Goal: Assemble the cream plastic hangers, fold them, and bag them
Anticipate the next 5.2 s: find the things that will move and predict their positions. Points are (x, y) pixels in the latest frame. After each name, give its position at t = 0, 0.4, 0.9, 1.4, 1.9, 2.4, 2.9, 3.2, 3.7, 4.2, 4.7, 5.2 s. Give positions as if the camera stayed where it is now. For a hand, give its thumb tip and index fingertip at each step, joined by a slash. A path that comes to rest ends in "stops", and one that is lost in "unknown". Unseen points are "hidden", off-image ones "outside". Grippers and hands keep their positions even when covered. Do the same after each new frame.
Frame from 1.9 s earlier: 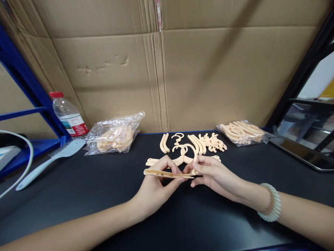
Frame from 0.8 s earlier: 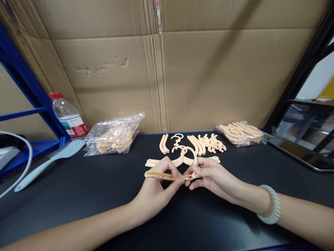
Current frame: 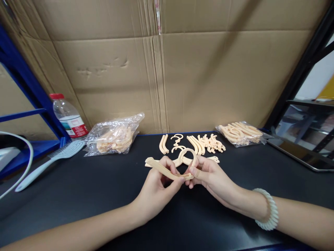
cream plastic hanger arm: (166, 172) (165, 163) (163, 161) (163, 160) (160, 159) (156, 164) (158, 168) (158, 168) (157, 164) (159, 148) (161, 162) (166, 172)
cream plastic hanger hook: (193, 154) (189, 154) (180, 154) (180, 153) (182, 151) (178, 157) (176, 166) (176, 166) (178, 155) (185, 129) (183, 143) (186, 151)
cream plastic hanger arm: (201, 144) (201, 144) (200, 143) (203, 140) (190, 139) (190, 144) (193, 153) (193, 155) (188, 152) (205, 145) (201, 162) (204, 170)
left hand: (185, 176)/(175, 177) (186, 176)/(175, 160) (184, 172)/(173, 166) (186, 171)/(176, 167) (181, 169)/(176, 165) (184, 172)/(178, 170) (187, 180)/(184, 178) (186, 181)/(184, 179) (185, 174)/(177, 172) (163, 150)/(161, 146) (155, 163)/(151, 160) (157, 171)/(153, 169)
right hand: (187, 169)/(195, 173) (183, 170)/(188, 177) (197, 152)/(192, 150) (201, 133)/(198, 134) (198, 153)/(197, 141) (193, 160)/(190, 159) (186, 174)/(184, 170) (186, 176)/(183, 173) (183, 178)/(183, 174) (204, 148)/(205, 142) (207, 164)/(210, 159) (211, 170)/(215, 167)

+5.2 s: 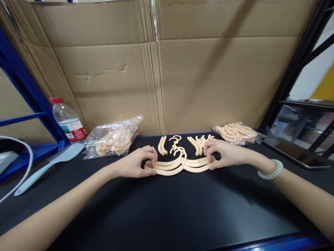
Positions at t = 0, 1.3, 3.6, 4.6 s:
left hand: (156, 172)/(152, 170) (176, 200)/(185, 195) outside (174, 178)/(175, 177)
right hand: (208, 169)/(212, 167) (226, 177)/(209, 185) outside (214, 214)/(215, 219)

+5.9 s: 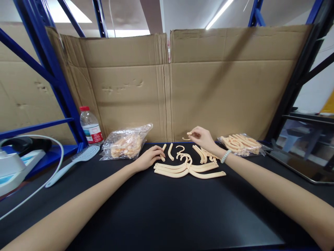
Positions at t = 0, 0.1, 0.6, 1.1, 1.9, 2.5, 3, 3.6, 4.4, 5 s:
cream plastic hanger arm: (163, 150) (161, 151) (175, 152) (182, 163) (175, 174) (176, 171) (174, 165) (172, 166) stops
cream plastic hanger hook: (187, 137) (192, 136) (198, 166) (194, 155) (196, 157) (196, 158) (199, 158) (192, 157) (191, 157) (187, 160)
cream plastic hanger arm: (202, 153) (202, 153) (202, 153) (202, 153) (202, 153) (202, 153) (202, 153) (203, 150) (203, 146) (200, 148)
left hand: (162, 157)/(165, 160) (161, 155)/(163, 158) (178, 161)/(177, 163) (187, 175)/(181, 165) (189, 178)/(181, 175) (190, 178)/(180, 176) (189, 174)/(180, 172) (193, 177)/(184, 174) stops
right hand: (190, 136)/(189, 137) (195, 133)/(194, 135) (200, 157)/(196, 162) (195, 168)/(197, 159) (193, 169)/(193, 171) (191, 169)/(195, 173) (192, 170)/(194, 173) (201, 154)/(197, 152) (214, 138)/(211, 139) (200, 165)/(198, 153)

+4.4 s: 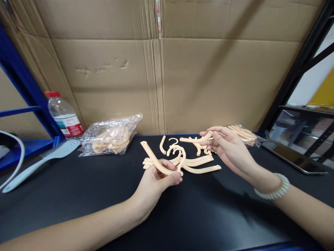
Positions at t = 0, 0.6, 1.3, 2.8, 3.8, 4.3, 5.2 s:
cream plastic hanger arm: (158, 164) (157, 165) (160, 168) (155, 160) (163, 174) (164, 175) (162, 171)
cream plastic hanger hook: (182, 153) (178, 157) (178, 167) (181, 154) (182, 154) (183, 156) (181, 153)
cream plastic hanger arm: (196, 140) (193, 142) (189, 153) (199, 152) (201, 174) (200, 174) (199, 168)
left hand: (183, 174)/(174, 170) (182, 177)/(174, 171) (186, 182)/(180, 180) (180, 169)/(175, 167) (154, 174)/(150, 170) (153, 173)/(151, 174) (152, 170)/(151, 168)
right hand: (209, 130)/(206, 131) (193, 162)/(191, 148) (185, 171)/(180, 165) (185, 170)/(187, 163) (214, 175)/(215, 170) (213, 173)/(215, 169) (213, 167)/(212, 161)

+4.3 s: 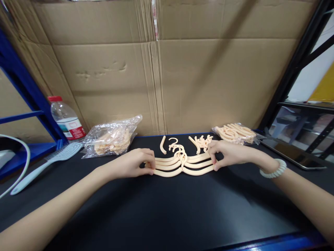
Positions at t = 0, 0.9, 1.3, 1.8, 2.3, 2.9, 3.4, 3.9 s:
left hand: (154, 172)/(153, 173) (153, 170)/(153, 167) (161, 174)/(167, 162) (160, 174)/(165, 167) (146, 151)/(148, 158) (144, 156)/(146, 162) (143, 154)/(145, 161) (148, 145)/(150, 148)
right hand: (213, 171)/(216, 167) (213, 165)/(212, 159) (208, 168)/(204, 158) (208, 168)/(203, 159) (212, 149)/(212, 153) (214, 145)/(213, 151) (212, 146)/(210, 149) (189, 134)/(188, 136)

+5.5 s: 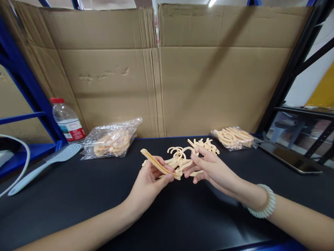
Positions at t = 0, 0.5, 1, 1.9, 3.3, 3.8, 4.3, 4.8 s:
cream plastic hanger arm: (158, 165) (157, 167) (156, 169) (156, 176) (154, 174) (155, 170) (156, 168) (159, 168)
cream plastic hanger hook: (190, 153) (190, 157) (187, 161) (186, 164) (191, 164) (190, 163) (173, 161) (182, 159)
left hand: (175, 175)/(164, 165) (175, 175)/(164, 170) (178, 179)/(165, 176) (177, 182)/(169, 182) (178, 184)/(166, 182) (180, 180)/(167, 179) (180, 177)/(171, 175) (182, 178)/(176, 177)
right hand: (189, 154)/(193, 159) (187, 159)/(191, 159) (178, 180)/(181, 179) (180, 180)/(181, 182) (179, 183)/(184, 185) (178, 181)/(185, 184) (183, 162)/(181, 165) (197, 154)/(193, 157)

